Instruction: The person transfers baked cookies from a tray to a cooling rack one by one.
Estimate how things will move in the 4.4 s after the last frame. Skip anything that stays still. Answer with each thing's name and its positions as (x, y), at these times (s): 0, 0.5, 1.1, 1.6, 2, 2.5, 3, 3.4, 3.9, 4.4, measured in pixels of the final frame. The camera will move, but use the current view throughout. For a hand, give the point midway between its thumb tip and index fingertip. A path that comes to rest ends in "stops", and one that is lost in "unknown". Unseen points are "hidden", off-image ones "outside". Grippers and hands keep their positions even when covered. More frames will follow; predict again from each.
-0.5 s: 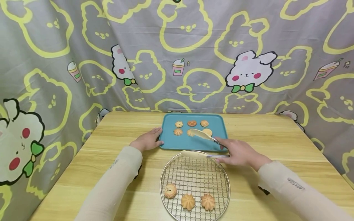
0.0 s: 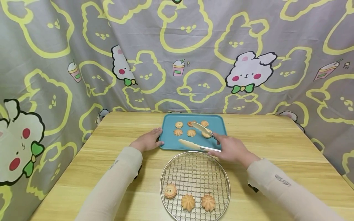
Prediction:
metal tongs with beige tips: (207, 141) (206, 139) (205, 140) (204, 141) (203, 141) (204, 141) (206, 141) (204, 146) (200, 157) (196, 166)
flower-shaped swirl cookie: (191, 133) (191, 133) (191, 133) (191, 133) (191, 134) (190, 135) (191, 135) (187, 140) (180, 151) (176, 162)
right hand: (211, 143) (210, 141) (209, 141) (208, 142) (208, 143) (209, 143) (212, 145) (210, 150) (207, 161) (202, 169)

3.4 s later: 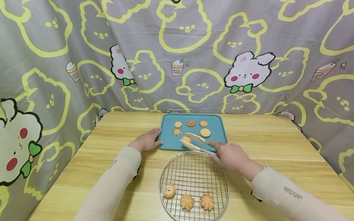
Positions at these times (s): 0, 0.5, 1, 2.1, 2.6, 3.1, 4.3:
metal tongs with beige tips: (203, 145) (199, 157) (195, 166) (193, 172) (194, 172) (195, 169) (198, 145)
flower-shaped swirl cookie: (186, 140) (179, 151) (175, 162) (174, 171) stops
right hand: (209, 150) (206, 160) (201, 169) (200, 175) (200, 174) (201, 170) (203, 147)

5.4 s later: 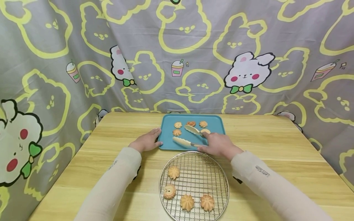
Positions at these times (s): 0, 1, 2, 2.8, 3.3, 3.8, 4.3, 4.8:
metal tongs with beige tips: (197, 140) (192, 139) (192, 138) (192, 137) (197, 140) (203, 143) (206, 150) (210, 158)
flower-shaped swirl cookie: (177, 133) (177, 133) (176, 132) (176, 132) (180, 133) (183, 136) (184, 145) (185, 153)
right hand: (201, 140) (194, 140) (194, 140) (196, 140) (202, 142) (208, 146) (213, 154) (217, 160)

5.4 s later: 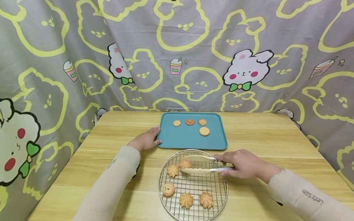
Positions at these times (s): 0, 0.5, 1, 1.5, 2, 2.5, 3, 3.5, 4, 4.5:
metal tongs with beige tips: (212, 165) (213, 170) (213, 172) (213, 172) (213, 169) (211, 164) (207, 155) (200, 144) (196, 138) (193, 132)
flower-shaped swirl cookie: (185, 165) (186, 173) (187, 176) stops
right hand: (218, 166) (219, 172) (219, 173) (219, 173) (218, 169) (215, 163) (210, 155) (205, 145) (200, 139) (196, 133)

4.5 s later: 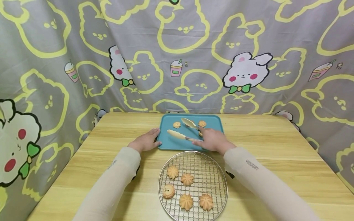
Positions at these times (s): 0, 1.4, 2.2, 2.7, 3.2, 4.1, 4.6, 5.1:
metal tongs with beige tips: (192, 134) (190, 131) (189, 132) (191, 131) (195, 134) (203, 143) (208, 148) (210, 154)
lion-face cookie: (176, 125) (177, 125) (175, 127) (174, 125) (176, 127) (179, 137) (181, 146) (182, 155)
right hand: (196, 135) (191, 133) (190, 134) (193, 134) (199, 137) (207, 145) (212, 150) (213, 156)

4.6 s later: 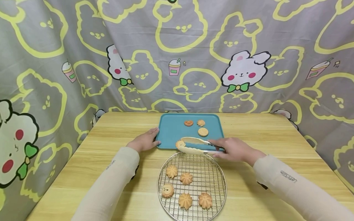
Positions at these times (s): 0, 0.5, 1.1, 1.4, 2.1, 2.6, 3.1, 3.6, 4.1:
metal tongs with beige tips: (207, 147) (209, 153) (208, 156) (208, 157) (208, 156) (206, 153) (201, 147) (198, 139) (198, 133)
lion-face cookie: (180, 145) (181, 154) (182, 160) stops
right hand: (211, 149) (212, 155) (213, 158) (213, 159) (212, 157) (209, 153) (204, 148) (202, 139) (203, 133)

